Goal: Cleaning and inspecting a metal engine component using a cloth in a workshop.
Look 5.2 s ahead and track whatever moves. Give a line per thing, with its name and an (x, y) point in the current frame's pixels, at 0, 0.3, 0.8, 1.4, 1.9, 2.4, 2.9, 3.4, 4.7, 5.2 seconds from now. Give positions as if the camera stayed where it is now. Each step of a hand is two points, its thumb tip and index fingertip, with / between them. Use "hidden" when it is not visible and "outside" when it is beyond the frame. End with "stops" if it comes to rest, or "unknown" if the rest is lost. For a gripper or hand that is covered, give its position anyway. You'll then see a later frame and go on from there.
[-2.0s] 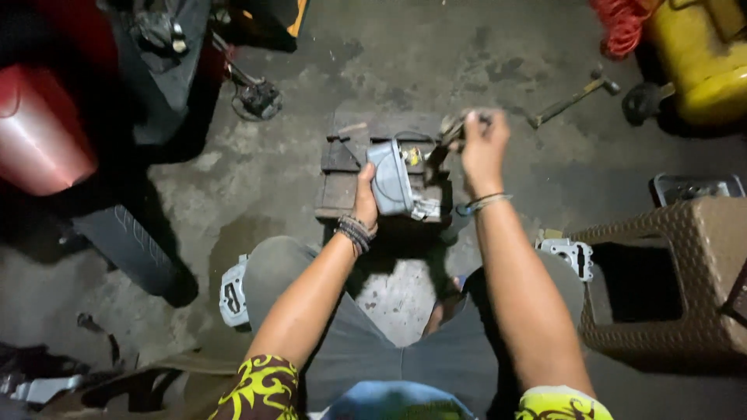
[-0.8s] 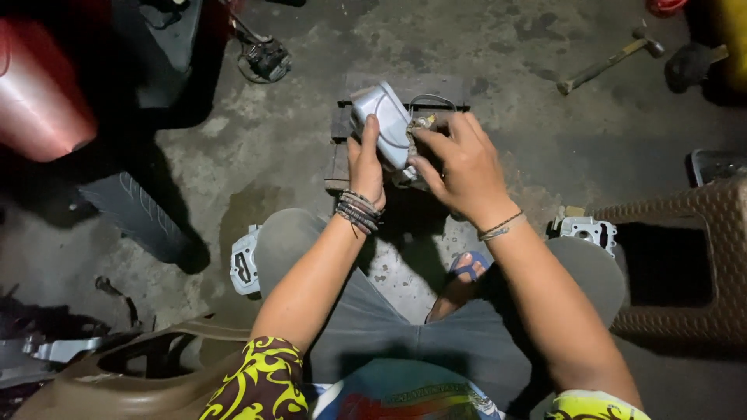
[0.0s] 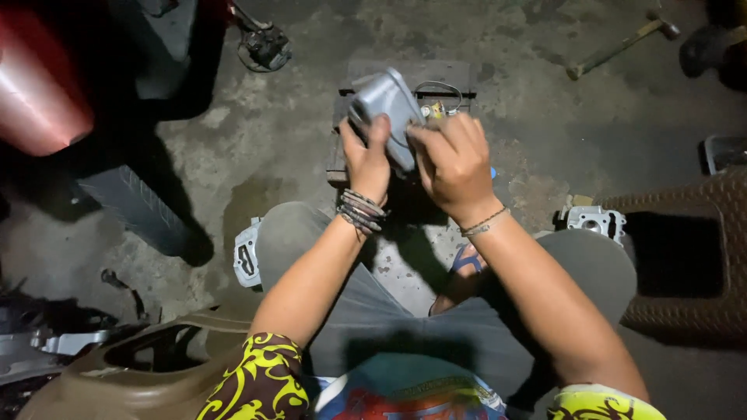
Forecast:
silver metal engine valve cover: (388, 114) (378, 111) (370, 114) (391, 118) (385, 118) (387, 114) (397, 121) (384, 115) (375, 111) (373, 107)
dirty brown rag: (414, 131) (416, 134) (405, 142) (413, 128) (413, 126) (422, 125) (429, 110) (408, 96) (392, 113) (390, 121)
left hand: (386, 115)/(355, 107) (365, 99)/(333, 108) (358, 120)/(336, 110) (397, 131)/(362, 117) (381, 117)/(342, 114) (392, 122)/(354, 111) (411, 137)/(377, 117) (377, 123)/(372, 114) (355, 116)/(361, 106) (350, 110)/(355, 100)
right hand: (413, 130)/(411, 131) (416, 140)/(410, 136) (405, 155)/(403, 148) (415, 133)/(411, 130) (417, 138)/(411, 130) (425, 138)/(421, 130) (429, 115)/(427, 109) (403, 151)/(403, 98) (388, 170)/(388, 112) (384, 182)/(384, 120)

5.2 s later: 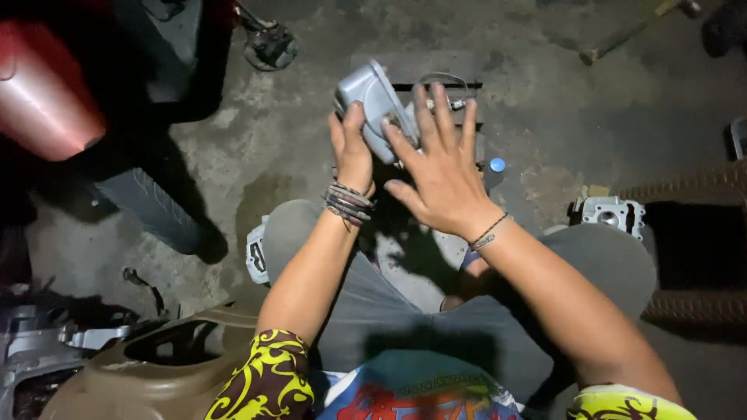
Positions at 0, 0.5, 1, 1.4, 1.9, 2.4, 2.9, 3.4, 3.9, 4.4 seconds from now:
silver metal engine valve cover: (375, 108) (388, 113) (389, 115) (390, 113) (385, 107) (394, 125) (393, 115) (389, 108) (371, 107) (375, 102)
dirty brown rag: (390, 121) hidden hidden hidden hidden hidden hidden hidden (377, 139) (386, 138)
left hand: (352, 112)/(358, 102) (382, 130)/(372, 115) (384, 135)/(371, 115) (393, 133)/(371, 112) (390, 130)/(360, 110) (398, 144)/(371, 118) (384, 133)/(370, 114) (378, 123)/(365, 113) (347, 113)/(371, 109) (348, 109)/(367, 103)
right hand: (386, 183)/(384, 120) (394, 151)/(390, 95) (389, 137)/(387, 85) (394, 137)/(399, 83) (405, 149)/(400, 94) (411, 146)/(393, 100) (399, 153)/(389, 102) (386, 148)/(387, 92) (381, 178)/(374, 120) (389, 173)/(383, 117)

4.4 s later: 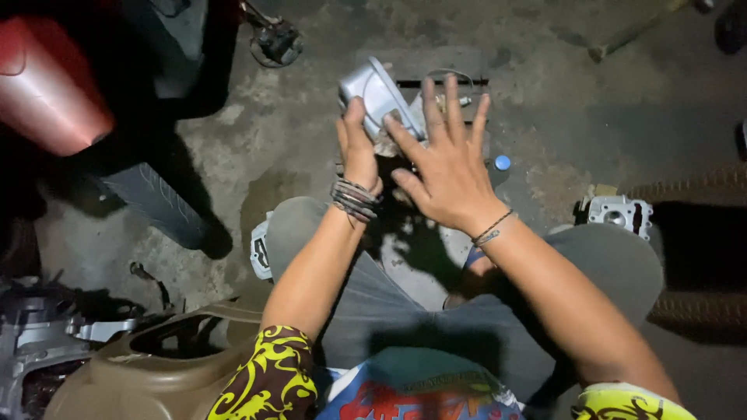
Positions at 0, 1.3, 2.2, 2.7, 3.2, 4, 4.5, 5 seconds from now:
silver metal engine valve cover: (378, 100) (375, 99) (368, 99) (364, 94) (365, 99) (385, 107) (374, 108) (431, 130)
dirty brown rag: (389, 135) (383, 145) (386, 138) (387, 143) (392, 140) (398, 134) (406, 150) (481, 124)
left hand: (351, 107)/(370, 101) (353, 112)/(361, 103) (347, 113)/(358, 102) (336, 103)/(356, 98) (342, 107)/(363, 97) (369, 103)/(347, 106) (364, 109)/(341, 90) (465, 184)/(399, 107)
right hand: (391, 170)/(386, 115) (384, 173)/(378, 119) (390, 159)/(385, 105) (393, 168)/(388, 113) (395, 170)/(392, 115) (397, 168)/(409, 103) (418, 139)/(404, 122) (499, 92)/(490, 79)

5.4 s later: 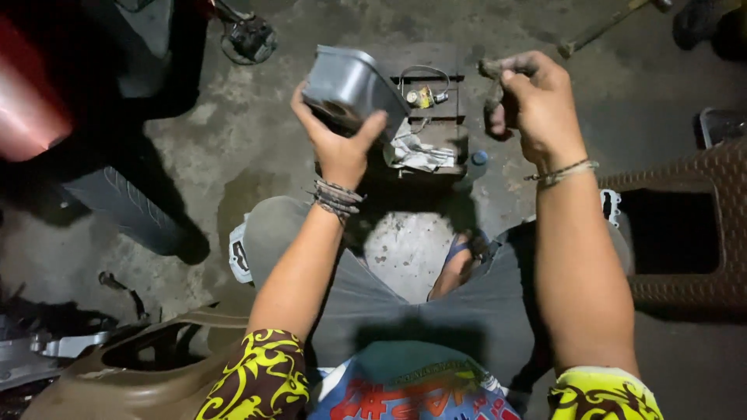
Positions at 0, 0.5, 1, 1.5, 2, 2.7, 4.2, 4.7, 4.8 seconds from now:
silver metal engine valve cover: (354, 92) (343, 86) (357, 90) (382, 98) (387, 105) (394, 112) stops
dirty brown rag: (494, 91) (437, 138) (446, 122) (452, 124) (422, 116) (414, 135) (415, 142) (418, 128) (418, 131)
left hand: (380, 118)/(311, 83) (366, 103)/(307, 82) (396, 109)/(316, 79) (416, 138)/(343, 79) (420, 143)/(352, 83) (419, 149)/(362, 89) stops
right hand: (508, 74)/(503, 69) (451, 145)/(452, 119) (470, 111)/(468, 99) (475, 95)/(473, 82) (429, 111)/(425, 96) (422, 119)/(417, 112) (420, 124)/(418, 121) (426, 111)/(426, 108) (429, 115)/(424, 111)

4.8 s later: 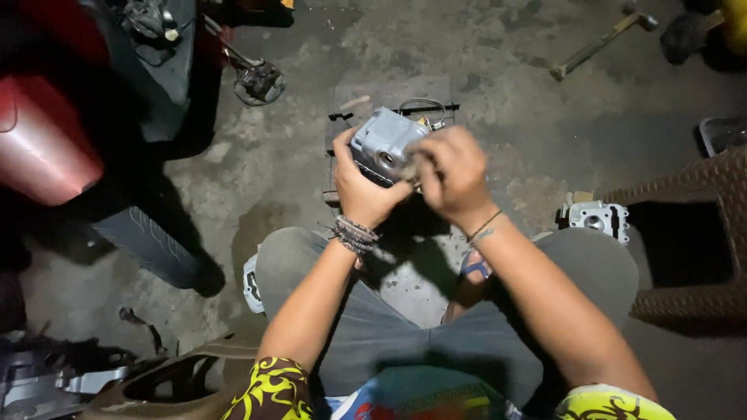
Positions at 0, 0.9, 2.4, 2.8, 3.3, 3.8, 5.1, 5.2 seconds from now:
silver metal engine valve cover: (389, 145) (389, 147) (395, 150) (388, 143) (385, 144) (385, 145) (396, 158) (397, 159)
dirty brown rag: (410, 166) (419, 150) (424, 149) (400, 164) (403, 170) (406, 168) (423, 157) (424, 158)
left hand: (415, 180)/(359, 130) (420, 177)/(363, 135) (414, 180)/(372, 134) (411, 168)/(358, 128) (412, 169)/(355, 129) (410, 182)/(356, 125) (427, 195)/(376, 133) (430, 200)/(378, 136)
right hand: (418, 151)/(413, 147) (426, 139)/(423, 137) (429, 137)/(428, 136) (410, 153)/(409, 151) (408, 156)/(408, 150) (409, 158)/(407, 155) (429, 134)/(426, 135) (429, 135)/(428, 135)

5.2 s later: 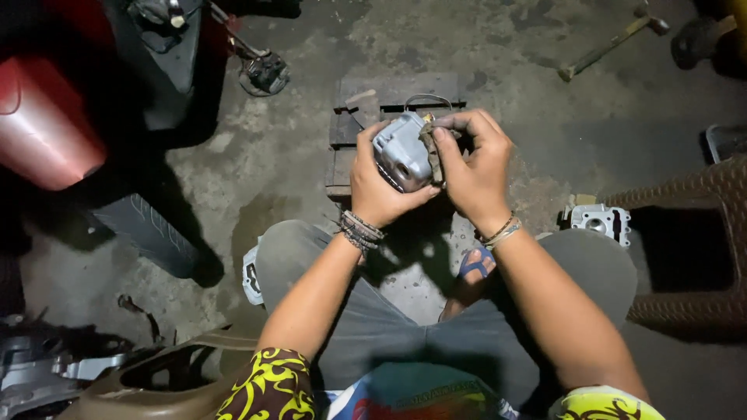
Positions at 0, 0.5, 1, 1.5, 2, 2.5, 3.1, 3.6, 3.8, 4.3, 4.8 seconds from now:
silver metal engine valve cover: (405, 152) (407, 156) (405, 156) (421, 171) (414, 158) (414, 152) (408, 157) (404, 154) (414, 163) (409, 159) (368, 133)
left hand: (437, 195)/(387, 127) (439, 197)/(394, 128) (433, 197)/(387, 128) (438, 210)/(412, 136) (433, 201)/(403, 125) (437, 195)/(398, 120) (432, 201)/(394, 123) (429, 196)/(394, 119) (434, 206)/(405, 129) (434, 202)/(397, 123) (406, 166)/(336, 106)
right hand: (440, 128)/(438, 128) (442, 133)/(440, 131) (441, 138)/(441, 135) (449, 132)/(447, 130) (442, 134)/(442, 131) (453, 133)/(451, 127) (439, 138)/(438, 134) (439, 141)/(441, 136) (437, 136)/(438, 130) (433, 142)/(434, 137) (463, 136)/(462, 129)

